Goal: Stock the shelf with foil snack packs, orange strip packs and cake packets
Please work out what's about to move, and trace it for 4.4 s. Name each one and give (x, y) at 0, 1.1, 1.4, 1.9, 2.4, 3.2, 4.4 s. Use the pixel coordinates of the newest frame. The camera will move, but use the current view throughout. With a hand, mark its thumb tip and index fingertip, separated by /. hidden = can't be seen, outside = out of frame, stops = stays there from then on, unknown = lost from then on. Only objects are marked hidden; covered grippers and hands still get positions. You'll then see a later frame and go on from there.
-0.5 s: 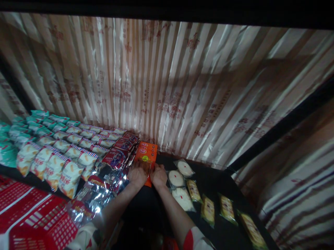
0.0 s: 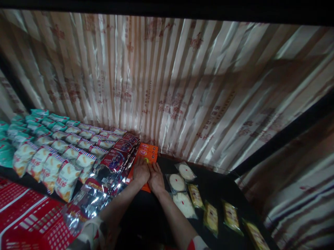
left hand: (146, 166)/(146, 161) (146, 163)/(144, 156) (146, 162)/(144, 156) (147, 163)/(144, 156) (151, 174)/(152, 167) (164, 238)/(168, 230) outside
right hand: (150, 173)/(148, 165) (151, 174)/(150, 164) (151, 172)/(151, 163) (151, 172)/(151, 164) (156, 181)/(153, 172) (170, 246)/(160, 233) outside

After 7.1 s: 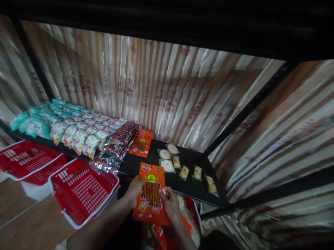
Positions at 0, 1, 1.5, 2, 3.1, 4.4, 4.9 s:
orange strip snack pack: (151, 194) (143, 162) (141, 156) (142, 150) stops
right hand: (160, 189)/(163, 195) (150, 162)/(152, 157) (148, 156)/(150, 151) (148, 151)/(150, 148) stops

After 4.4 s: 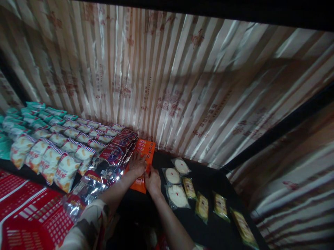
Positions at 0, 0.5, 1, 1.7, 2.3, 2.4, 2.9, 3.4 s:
left hand: (146, 162)/(146, 155) (147, 164)/(146, 156) (148, 164)/(149, 156) (148, 165)/(150, 157) (149, 165)/(150, 157) (149, 166)/(150, 157) (151, 190)/(158, 183) outside/(177, 243)
right hand: (147, 172)/(149, 165) (147, 174)/(149, 166) (147, 174)/(149, 167) (148, 175)/(149, 168) (149, 175)/(149, 167) (150, 176)/(150, 167) (156, 199)/(152, 187) outside

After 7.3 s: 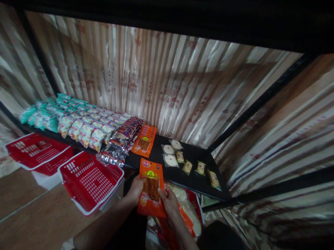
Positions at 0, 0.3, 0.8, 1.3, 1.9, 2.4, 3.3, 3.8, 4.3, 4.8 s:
orange strip snack pack: (151, 189) (147, 178) (143, 165) (143, 159) (144, 150) stops
right hand: (158, 187)/(158, 190) (155, 177)/(157, 182) (151, 165)/(151, 168) (150, 160)/(150, 159) (150, 153)/(150, 150) (150, 149)/(150, 147) (150, 149)/(150, 146) (150, 149)/(150, 146) (150, 149)/(150, 145) (150, 152)/(150, 149)

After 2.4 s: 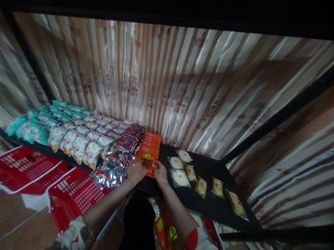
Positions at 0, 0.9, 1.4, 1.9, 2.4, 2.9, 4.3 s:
left hand: (142, 166)/(142, 164) (151, 158)/(153, 152) (150, 157)/(151, 152) (153, 157)/(152, 150) (152, 158)/(151, 151) (152, 158)/(151, 151) (166, 210)/(168, 204)
right hand: (154, 165)/(154, 161) (154, 164)/(154, 160) (154, 163)/(154, 159) (154, 164)/(153, 158) (155, 168)/(154, 164) (156, 170)/(155, 164) (170, 215)/(163, 207)

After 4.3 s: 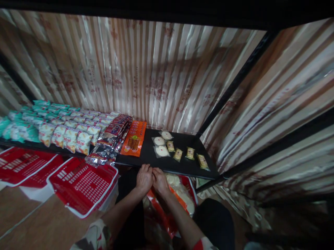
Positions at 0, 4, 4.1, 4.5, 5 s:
orange strip snack pack: hidden (141, 176) (138, 171) (134, 162) (133, 156)
left hand: (150, 172)/(152, 169) (137, 168)/(138, 165) (132, 166)/(134, 163) (128, 161)/(125, 155) (128, 157)/(128, 152)
right hand: (153, 175)/(148, 171) (147, 168)/(149, 169) (144, 165)/(146, 164) (141, 159)/(145, 153) (139, 154)/(139, 151)

